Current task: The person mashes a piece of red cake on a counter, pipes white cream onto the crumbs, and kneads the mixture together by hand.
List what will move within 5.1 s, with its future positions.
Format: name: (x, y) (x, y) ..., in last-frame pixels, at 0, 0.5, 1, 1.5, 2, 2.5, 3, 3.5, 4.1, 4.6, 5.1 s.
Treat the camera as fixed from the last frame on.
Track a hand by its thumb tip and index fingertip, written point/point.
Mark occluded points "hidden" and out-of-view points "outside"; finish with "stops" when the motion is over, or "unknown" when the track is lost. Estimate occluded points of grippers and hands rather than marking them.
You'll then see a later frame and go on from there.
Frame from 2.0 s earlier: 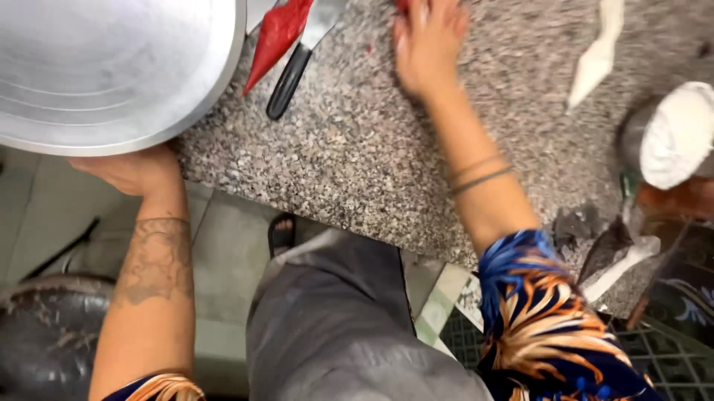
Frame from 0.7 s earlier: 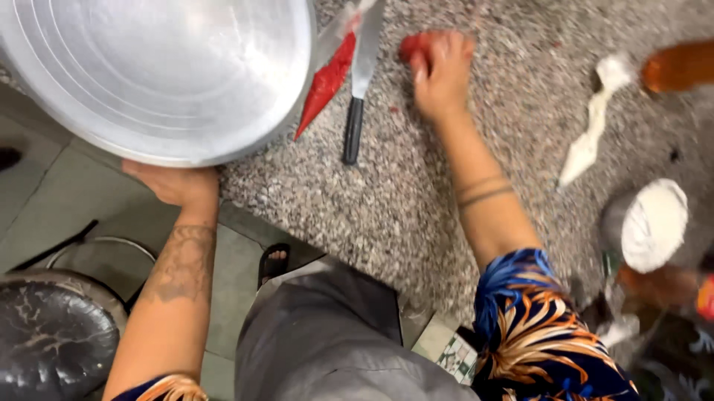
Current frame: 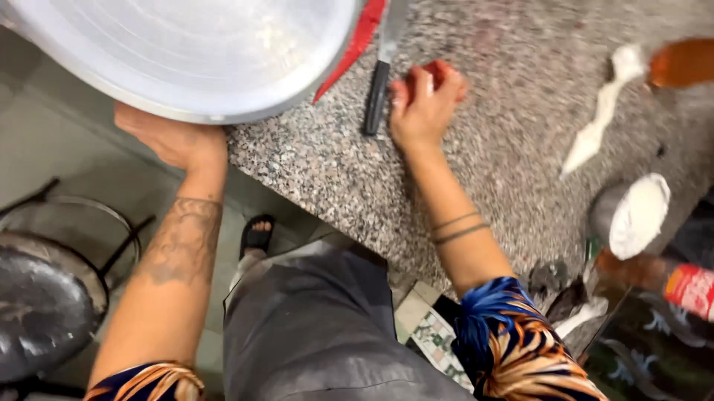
red cake dough lump: (424, 80) (441, 55) (457, 116) (449, 119) (442, 121) (454, 214) (523, 83) (516, 52) (465, 257) (463, 93) (477, 170)
left hand: (156, 91)/(129, 96) (173, 86)/(106, 88) (154, 70)/(115, 81) unknown
right hand: (396, 84)/(415, 71) (444, 58)/(451, 39) (447, 112)/(475, 97) unknown

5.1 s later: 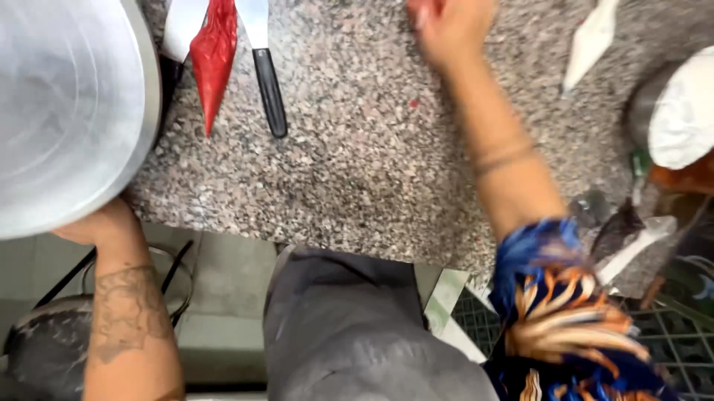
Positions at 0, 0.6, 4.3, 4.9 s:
red cake dough lump: (437, 123) (482, 215) (682, 279) (390, 252)
left hand: (81, 157)/(53, 158) (52, 132)/(49, 158) (38, 136)/(26, 153) (44, 125)/(37, 148)

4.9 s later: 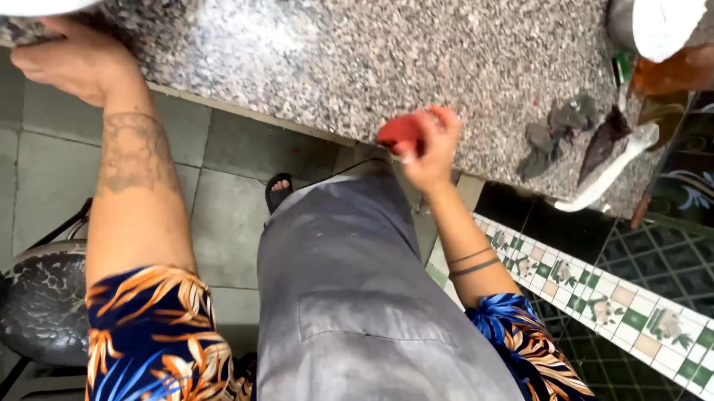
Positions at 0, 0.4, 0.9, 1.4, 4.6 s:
red cake dough lump: (403, 133) (382, 121) outside outside (433, 77)
left hand: (45, 20)/(36, 49) (66, 43)/(41, 71) (63, 39)/(45, 65) (64, 26)/(48, 58) (70, 31)/(62, 62)
right hand: (402, 137)/(418, 119) (372, 109)/(389, 113) outside outside (458, 89)/(474, 93)

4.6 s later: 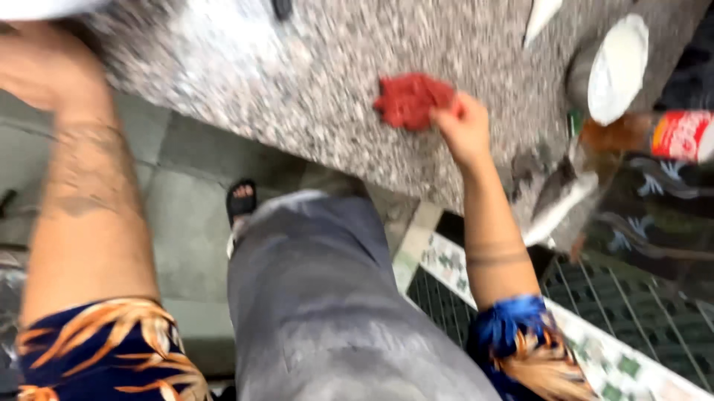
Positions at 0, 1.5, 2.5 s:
red cake dough lump: (414, 100) (428, 105) (443, 111)
right hand: (436, 115)/(450, 121) (445, 114)/(469, 97) (415, 139)/(454, 118)

